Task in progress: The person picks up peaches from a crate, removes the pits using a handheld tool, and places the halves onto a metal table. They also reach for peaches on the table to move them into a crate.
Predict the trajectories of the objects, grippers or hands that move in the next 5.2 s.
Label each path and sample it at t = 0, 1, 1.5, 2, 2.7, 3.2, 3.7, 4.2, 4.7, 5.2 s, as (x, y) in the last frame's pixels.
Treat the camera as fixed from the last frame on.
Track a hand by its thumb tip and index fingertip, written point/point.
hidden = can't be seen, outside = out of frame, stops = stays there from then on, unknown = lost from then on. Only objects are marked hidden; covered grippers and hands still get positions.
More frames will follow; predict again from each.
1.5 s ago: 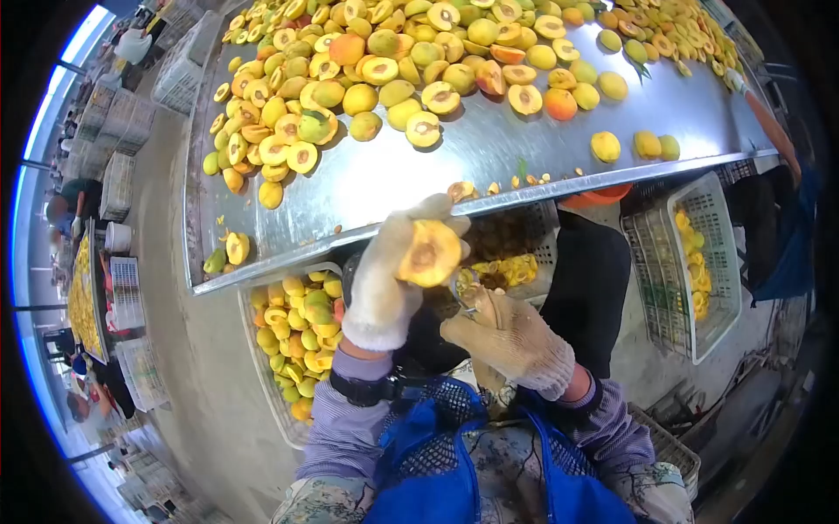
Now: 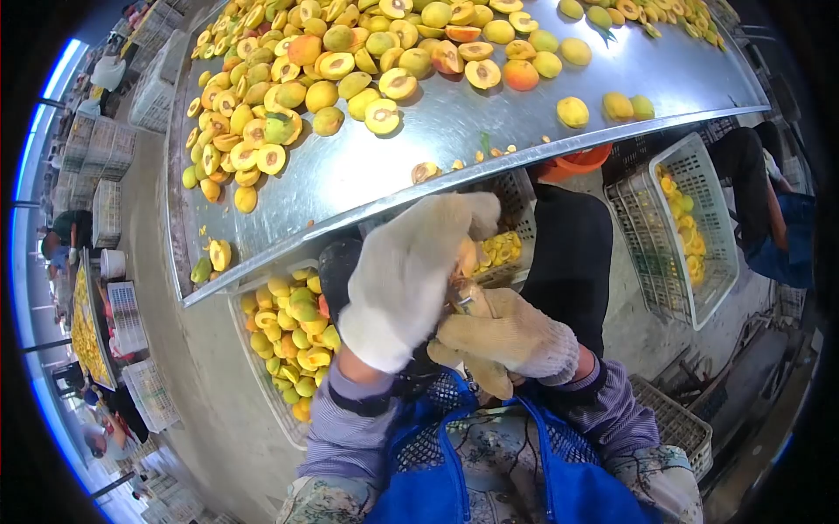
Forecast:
metal pitting tool: (464, 297) (479, 325) (488, 299) (443, 258) (419, 248) (421, 275) (433, 302) (453, 332) (492, 348) (475, 321)
orange-yellow peach half: (464, 258) (492, 299) (378, 286) hidden hidden hidden hidden hidden hidden hidden
orange-yellow peach half: hidden hidden hidden hidden (249, 178) (321, 210) (404, 280) (449, 303) (463, 297) (478, 291)
left hand: (491, 253)/(472, 209) (475, 293)/(503, 248) (326, 251)/(369, 230) (272, 181)/(251, 163) (244, 168)/(231, 161) (326, 205)/(324, 176) (351, 251)/(393, 216) (419, 288)/(444, 250) (495, 319)/(508, 286) (481, 264)/(495, 258)
right hand: (446, 326)/(449, 348) (477, 358)/(452, 360) (481, 338)/(478, 357) (434, 286)/(436, 310) (412, 277)/(417, 295) (400, 310)/(407, 305) (421, 340)/(426, 331) (435, 359)/(441, 364) (490, 376)/(462, 375) (463, 344)/(453, 357)

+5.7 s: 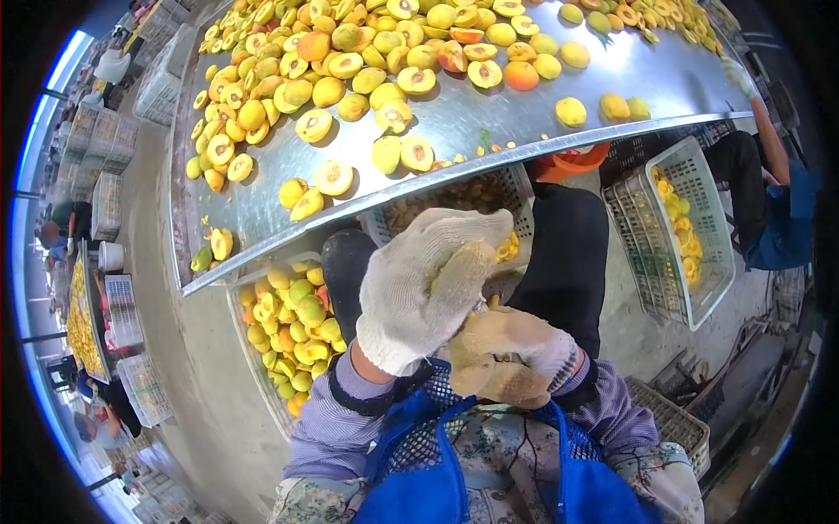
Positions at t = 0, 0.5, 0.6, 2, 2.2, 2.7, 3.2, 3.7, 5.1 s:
metal pitting tool: (482, 305) (478, 306) (499, 263) (439, 265) (445, 272) (461, 263) (477, 255) (452, 272) (478, 243)
orange-yellow peach half: (459, 264) (439, 263) (339, 276) hidden hidden hidden hidden hidden hidden
yellow peach half: (333, 177) (333, 177) (333, 177) (419, 244) (432, 243) (420, 246) (410, 249) (422, 245) (288, 259)
left hand: (486, 256)/(490, 220) (391, 208)/(453, 205) (311, 243)/(337, 225) (366, 211)/(410, 186) (419, 217)/(423, 187) (457, 251)/(456, 192) (413, 236)/(419, 193) (376, 226)/(407, 184) (297, 244)/(273, 228)
right hand: (474, 356)/(448, 349) (483, 365)/(453, 366) (499, 300)/(478, 319) (443, 324)/(420, 288) (424, 321)/(426, 303) (449, 304)/(447, 307) (456, 275)/(454, 275) (444, 330)/(430, 302) (472, 265)/(467, 295)

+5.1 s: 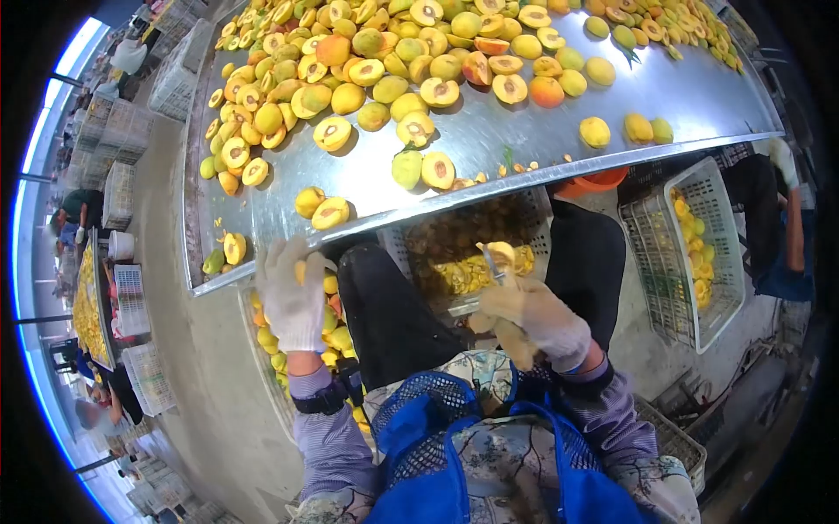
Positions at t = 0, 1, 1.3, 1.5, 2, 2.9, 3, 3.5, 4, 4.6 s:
metal pitting tool: (498, 274) (492, 282) (488, 291) (490, 293) (481, 307) (496, 327) (500, 325) hidden hidden (522, 340)
green-skinned peach half: (408, 169) (456, 248) (453, 268) (464, 287) (458, 294) (489, 291) (490, 290) (515, 308) (527, 313) (542, 319)
left hand: (313, 259)/(288, 241) (426, 228)/(451, 192) (415, 237)/(454, 204) (401, 257)/(470, 211) (411, 241)/(479, 238) (495, 291)/(501, 254) (500, 284)/(509, 253) (538, 301)/(552, 258) (554, 293)/(556, 257) (542, 304)/(561, 276)
right hand: (491, 297)/(483, 324) (479, 339)/(466, 312) (475, 347)/(462, 317) (474, 348)/(467, 316) (480, 360)/(462, 341) (477, 356)/(477, 364) (481, 357)/(477, 368) (498, 375)/(478, 370) (498, 373)/(475, 362) (532, 382)/(490, 374)

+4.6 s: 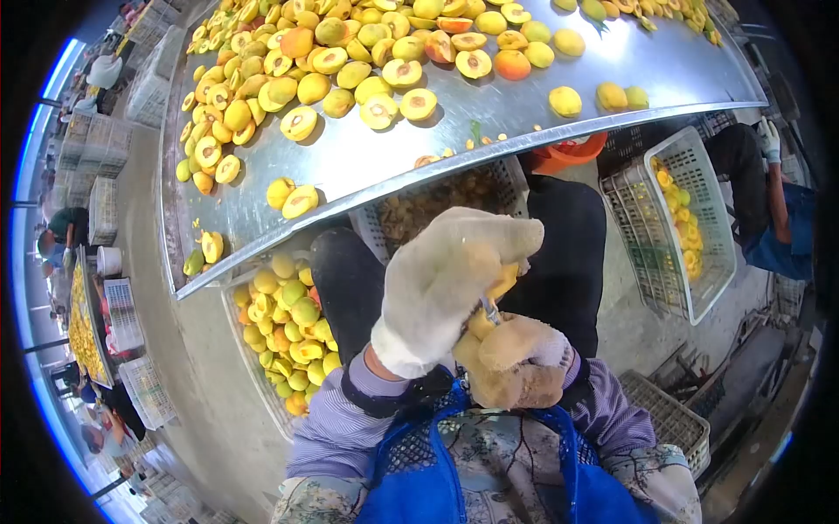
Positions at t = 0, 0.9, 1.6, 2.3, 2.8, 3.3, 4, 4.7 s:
metal pitting tool: (490, 310) (429, 256) (433, 259) (436, 260) (401, 190) (404, 156) (430, 170) (434, 172)
small golden peach half: (281, 193) (276, 191) (390, 237) hidden hidden hidden hidden hidden
left hand: (497, 261)/(522, 234) (270, 201)/(259, 183) (404, 239)/(406, 190) (294, 266)/(297, 257) (311, 343)/(294, 336) (292, 269)/(280, 253) (269, 334)/(271, 334) (251, 302)/(256, 306)
right hand: (505, 355)/(460, 349) (423, 290)/(425, 314) (424, 293)/(434, 295) (417, 278)/(426, 291) (393, 206)/(409, 220) (392, 158)/(407, 173) (410, 154)/(419, 164) (414, 152)/(421, 161)

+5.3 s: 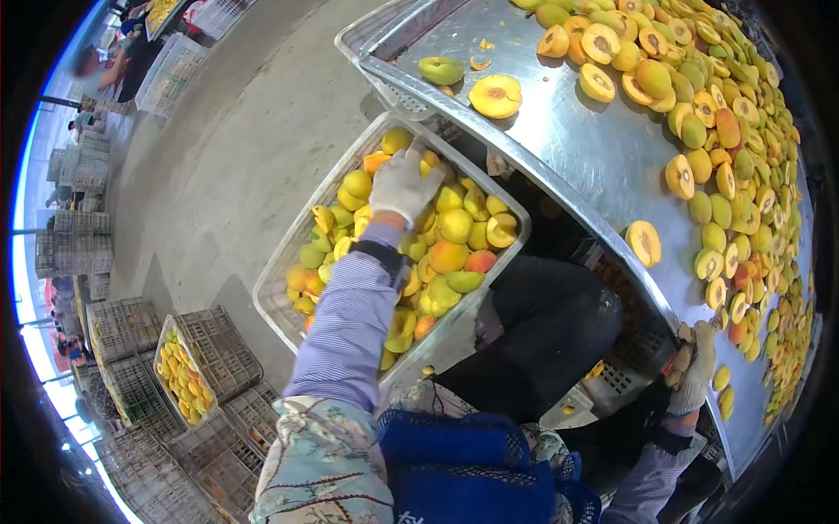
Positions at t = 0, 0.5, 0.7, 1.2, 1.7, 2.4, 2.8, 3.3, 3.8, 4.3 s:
left hand: (434, 171)/(418, 151) (322, 262)/(302, 255) (317, 251)/(299, 247) (334, 241)/(327, 217) (382, 245)/(350, 216) (419, 330)/(430, 319) (457, 292)/(454, 254) (365, 362)/(355, 337) (363, 345)/(339, 310) (339, 327)/(319, 299)

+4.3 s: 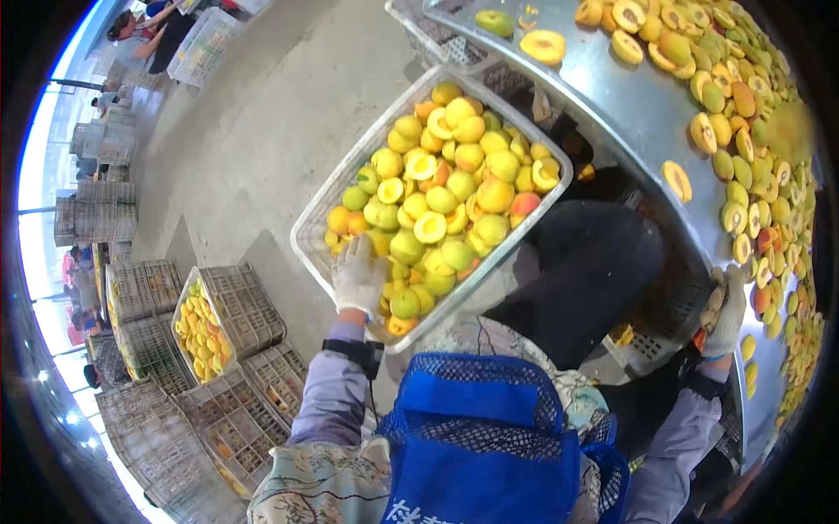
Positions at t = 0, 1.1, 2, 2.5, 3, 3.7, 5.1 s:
round yellow peach half: hidden hidden (469, 127) (473, 120) (354, 178) (352, 211) (358, 177)
left hand: (380, 265)/(361, 237) (361, 257)/(359, 242) (462, 201)/(448, 168) (480, 139)/(477, 97) (359, 179)/(336, 168) (355, 222)/(335, 203) (363, 195)/(334, 174)

